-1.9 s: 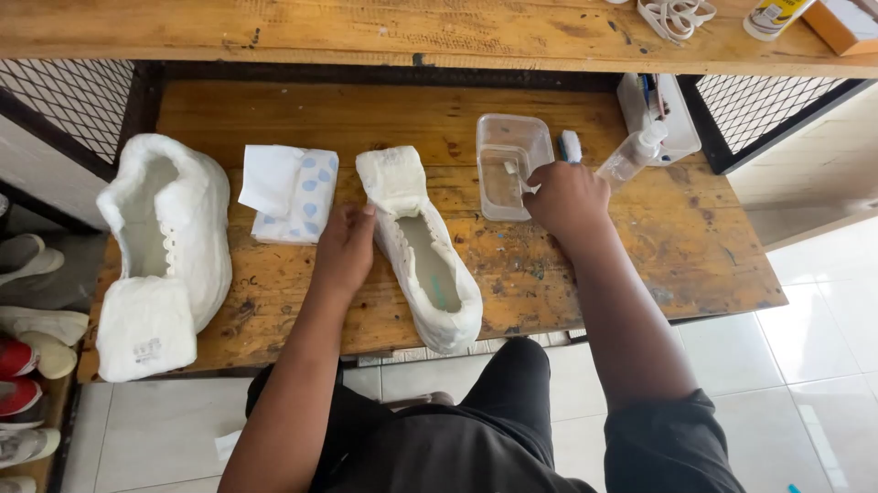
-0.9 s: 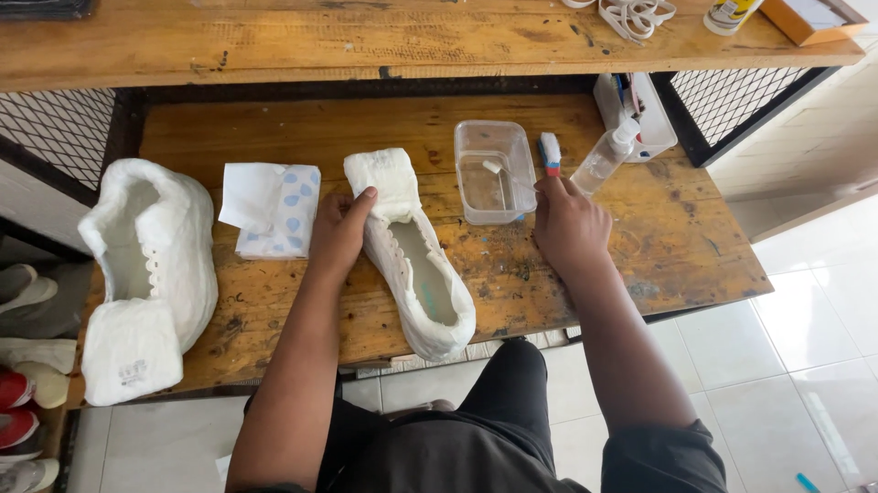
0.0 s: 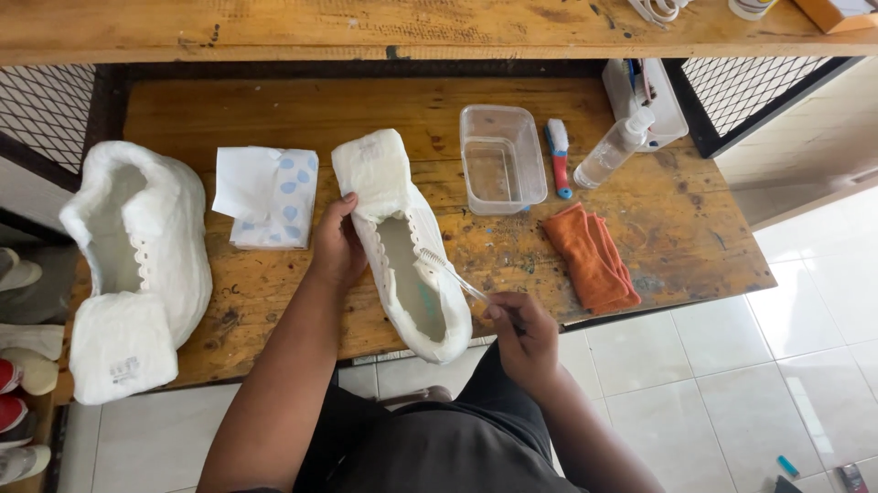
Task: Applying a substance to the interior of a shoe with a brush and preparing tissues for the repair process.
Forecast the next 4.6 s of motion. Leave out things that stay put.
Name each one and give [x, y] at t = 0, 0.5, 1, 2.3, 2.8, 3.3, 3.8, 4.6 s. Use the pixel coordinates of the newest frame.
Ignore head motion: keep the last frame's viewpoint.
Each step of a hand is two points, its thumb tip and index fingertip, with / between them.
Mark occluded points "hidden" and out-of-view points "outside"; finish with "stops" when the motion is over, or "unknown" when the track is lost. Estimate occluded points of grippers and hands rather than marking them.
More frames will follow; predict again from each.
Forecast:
white sneaker covered in tissue: [402, 246] [397, 248] [394, 255] [386, 262] stops
clear-handled toothbrush: [468, 286] [467, 289] [473, 310] [477, 340] [475, 331] [476, 316] [526, 242] [523, 183]
left hand: [355, 194]/[368, 184] [344, 200]/[359, 187] [337, 203]/[353, 182] [319, 211]/[327, 215] [321, 210]/[323, 224] [324, 212]/[327, 219] [329, 208]/[340, 196] [336, 205]/[358, 184]
right hand: [493, 307]/[489, 301] [494, 305]/[487, 302] [491, 330]/[489, 323] [494, 364]/[494, 355] [492, 353]/[490, 343] [495, 340]/[492, 331] [548, 270]/[541, 274] [537, 189]/[534, 188]

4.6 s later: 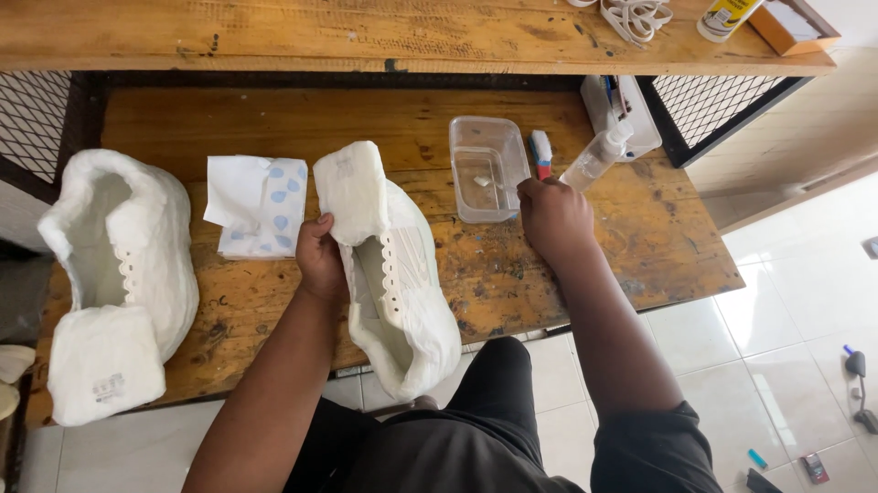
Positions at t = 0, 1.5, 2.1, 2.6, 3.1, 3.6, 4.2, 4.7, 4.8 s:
clear-handled toothbrush: [512, 192] [474, 330] [477, 337] [469, 359] [478, 369] [472, 374] [471, 381] stops
left hand: [332, 213]/[353, 193] [334, 215]/[343, 205] [328, 215]/[338, 206] [326, 216]/[337, 210] [333, 212]/[342, 213] [330, 217]/[347, 200] [330, 216]/[339, 210] [330, 217]/[337, 215] [329, 216]/[330, 223]
right hand: [526, 198]/[523, 197] [493, 349]/[487, 343] [493, 357]/[487, 348] [486, 370]/[479, 364] [496, 373]/[489, 368] [485, 383]/[487, 381] [485, 390]/[487, 384] stops

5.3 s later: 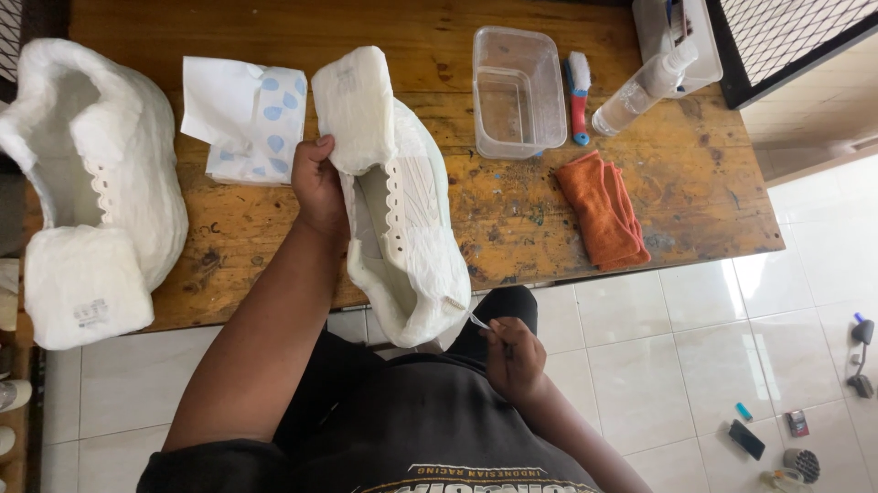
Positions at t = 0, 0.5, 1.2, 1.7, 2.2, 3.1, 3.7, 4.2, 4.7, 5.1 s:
clear-handled toothbrush: [479, 322] [480, 313] [483, 301] [484, 296] [482, 287] [503, 270] [548, 133] [537, 132] [553, 149] [491, 303]
left hand: [331, 142]/[343, 136] [326, 142]/[337, 136] [322, 143]/[333, 131] [320, 142]/[332, 133] [316, 146]/[325, 140] [319, 147]/[329, 139] [324, 146]/[340, 134] [342, 144]/[357, 131] stops
right hand: [493, 331]/[493, 330] [493, 329]/[492, 331] [496, 322]/[495, 328] [496, 316]/[493, 321] [498, 307]/[496, 309] [514, 293]/[513, 294] [567, 147]/[568, 143] [557, 141]/[553, 140] [587, 176]/[581, 177] [512, 313]/[508, 312]

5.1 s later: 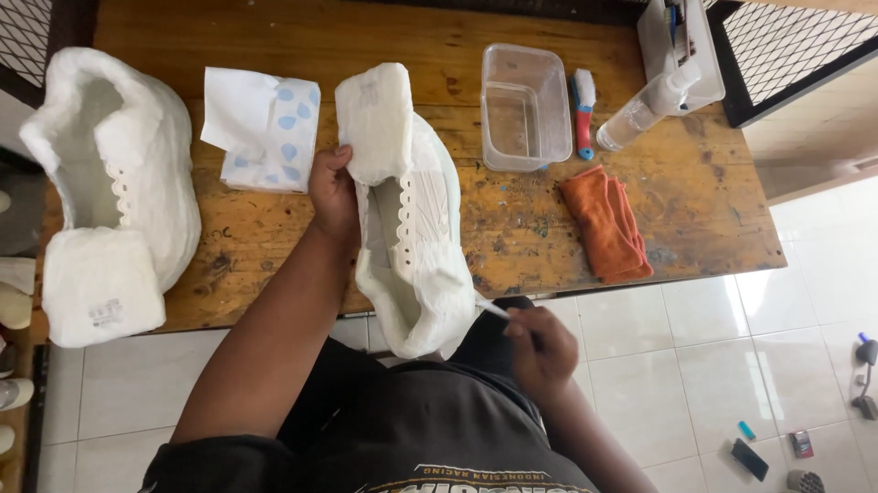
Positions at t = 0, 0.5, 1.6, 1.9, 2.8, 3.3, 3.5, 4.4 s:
clear-handled toothbrush: [495, 311] [480, 312] [490, 335] [487, 339] [482, 347] stops
left hand: [352, 149]/[366, 140] [350, 151]/[361, 145] [345, 150]/[340, 167] [346, 151]/[344, 162] [349, 149]/[360, 145] [357, 148]/[366, 146] stops
right hand: [516, 321]/[511, 320] [499, 328]/[498, 327] [505, 354]/[508, 353] [500, 356]/[501, 354] [495, 353]/[496, 352] [499, 361]/[501, 357] [501, 356]/[500, 352] [507, 357]/[501, 347]

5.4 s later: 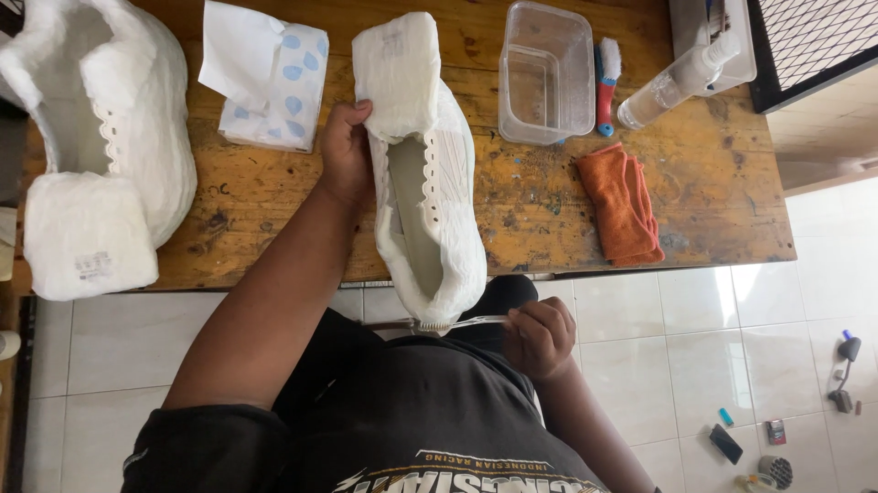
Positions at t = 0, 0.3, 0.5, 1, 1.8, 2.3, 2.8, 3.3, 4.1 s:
white sneaker covered in tissue: [421, 171] [422, 172] [422, 172] [424, 173] [425, 175] [424, 177] [423, 176] [422, 181] [415, 189]
clear-handled toothbrush: [477, 320] [478, 320] [478, 323] [479, 321] [507, 287] [519, 271] [494, 253] [485, 233] [491, 240]
left hand: [364, 101]/[373, 107] [368, 100]/[376, 109] [365, 103]/[375, 109] [371, 100]/[382, 103] [373, 101]/[382, 104] [373, 103]/[382, 102] [371, 102]/[378, 107] [369, 111]/[380, 110] [356, 120]/[365, 119]
right hand: [508, 316]/[511, 315] [509, 320]/[512, 317] [510, 322]/[512, 317] [508, 319]/[511, 312] [533, 291]/[535, 283] [542, 271]/[540, 270] [519, 258]/[515, 257] [510, 242]/[510, 243] [508, 256]/[506, 258]

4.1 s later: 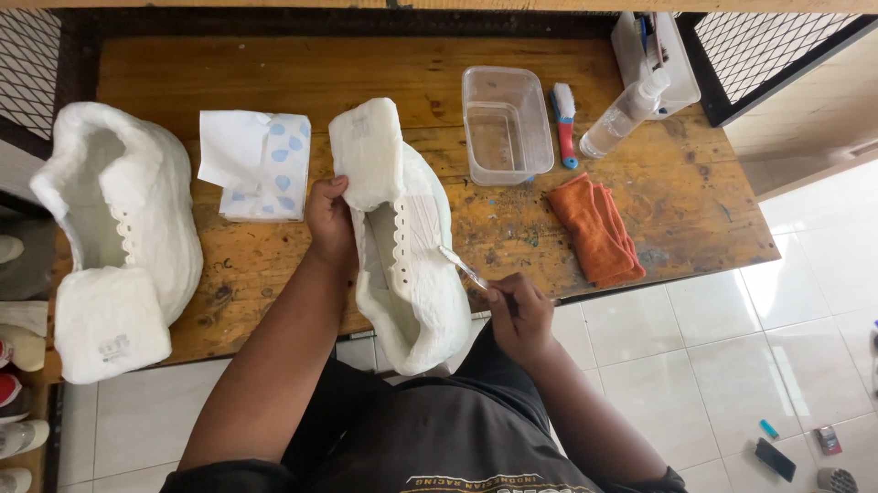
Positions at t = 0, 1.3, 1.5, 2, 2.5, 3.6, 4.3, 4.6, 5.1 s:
clear-handled toothbrush: [475, 277] [483, 304] [499, 322] [484, 324] [485, 325] [477, 291] [549, 157] [532, 148] [527, 152]
left hand: [341, 184]/[349, 182] [343, 184]/[351, 179] [340, 181]/[341, 186] [342, 184]/[350, 185] [345, 182]/[351, 189] [349, 181]/[359, 179] [357, 176]/[373, 164] [355, 183]/[368, 176] [362, 179]/[377, 168]
right hand: [493, 290]/[492, 291] [499, 321]/[495, 339] [513, 336]/[507, 352] [502, 335]/[498, 351] [506, 336]/[501, 342] [497, 301]/[495, 302] [568, 175]/[571, 171] [551, 161]/[555, 163] [550, 161]/[547, 159]

